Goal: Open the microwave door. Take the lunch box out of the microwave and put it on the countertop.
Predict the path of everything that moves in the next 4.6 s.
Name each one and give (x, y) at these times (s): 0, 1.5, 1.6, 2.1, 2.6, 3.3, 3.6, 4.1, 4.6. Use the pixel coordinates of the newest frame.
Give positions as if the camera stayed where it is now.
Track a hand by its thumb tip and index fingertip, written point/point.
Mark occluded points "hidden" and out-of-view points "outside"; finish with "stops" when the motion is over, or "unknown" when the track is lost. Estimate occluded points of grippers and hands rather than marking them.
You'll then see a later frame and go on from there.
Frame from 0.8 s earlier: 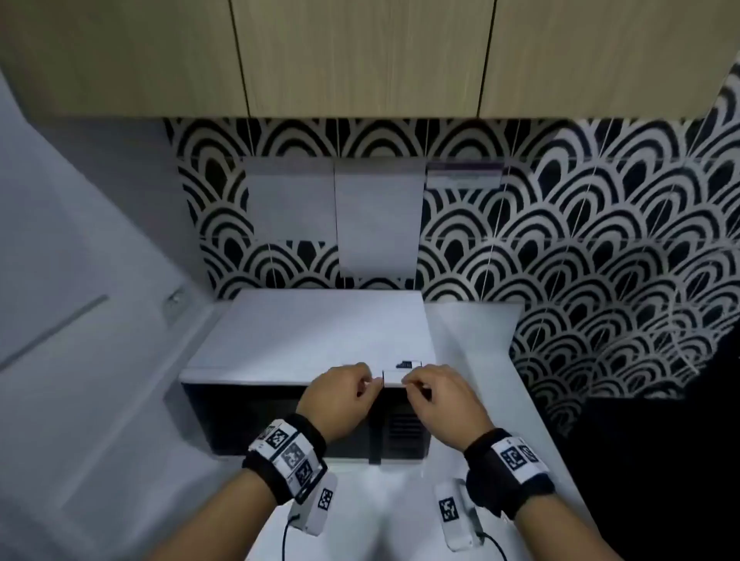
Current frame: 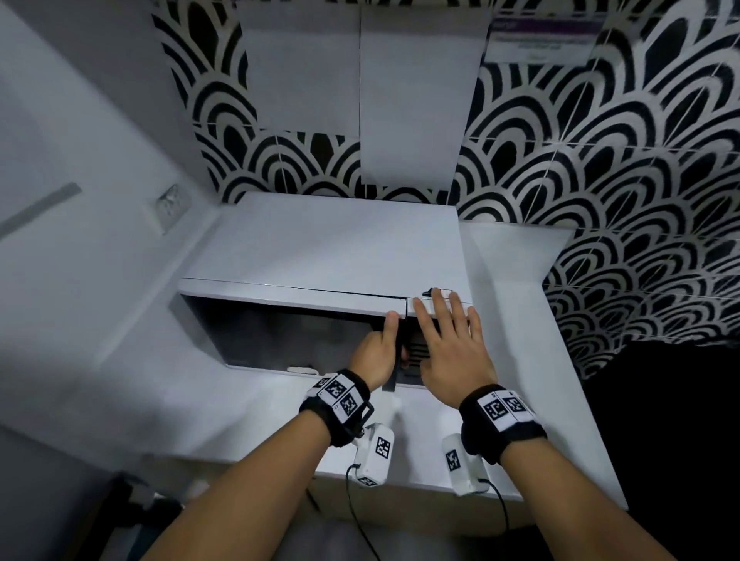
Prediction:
white-edged black microwave door: (298, 331) (176, 387) stops
clear lunch box of rice: hidden (303, 318) (303, 318) (316, 322) (311, 348) (484, 433) (552, 395) (526, 311) (501, 304)
left hand: (393, 309)/(406, 361) (305, 403)/(310, 406) (305, 363)/(306, 361) (283, 318)/(290, 321) (291, 345)/(291, 342) (436, 392)/(441, 407) (505, 368)/(512, 363) (497, 304)/(482, 304) (477, 299)/(464, 298)
right hand: (433, 364)/(420, 304) (318, 317)/(327, 332) (319, 318)/(330, 335) (332, 321)/(329, 325) (336, 362)/(332, 348) (523, 402)/(513, 420) (593, 381)/(581, 375) (558, 311)/(551, 314) (531, 300)/(528, 310)

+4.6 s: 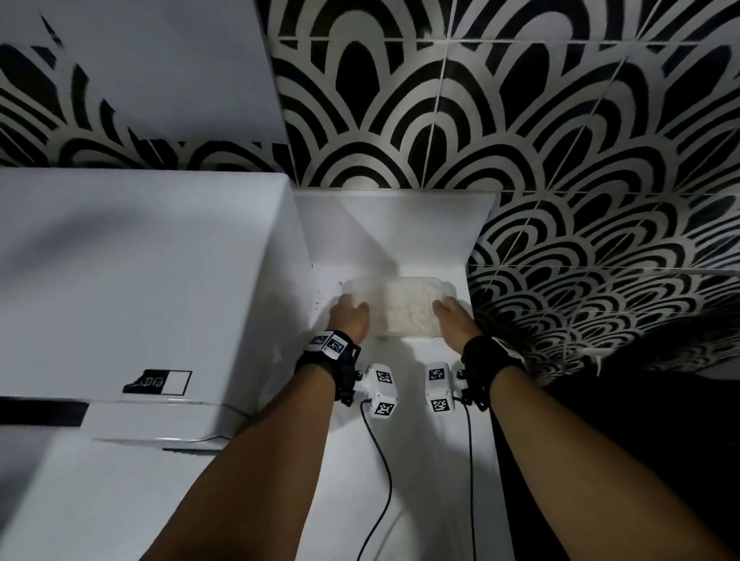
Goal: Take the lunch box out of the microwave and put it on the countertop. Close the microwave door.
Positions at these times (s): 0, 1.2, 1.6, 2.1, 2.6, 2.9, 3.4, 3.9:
white-edged black microwave door: outside outside outside outside outside (82, 425) (152, 346) (152, 344)
clear lunch box of rice: (399, 307) (376, 338) stops
left hand: (363, 303)/(354, 297) (361, 441)/(370, 392) outside unknown
right hand: (435, 303)/(433, 317) (356, 342)/(366, 311) outside/(47, 415) (35, 488)/(102, 383) (20, 476)/(113, 380) (23, 475)/(111, 377) (35, 466)/(112, 375) (18, 476)/(103, 381)

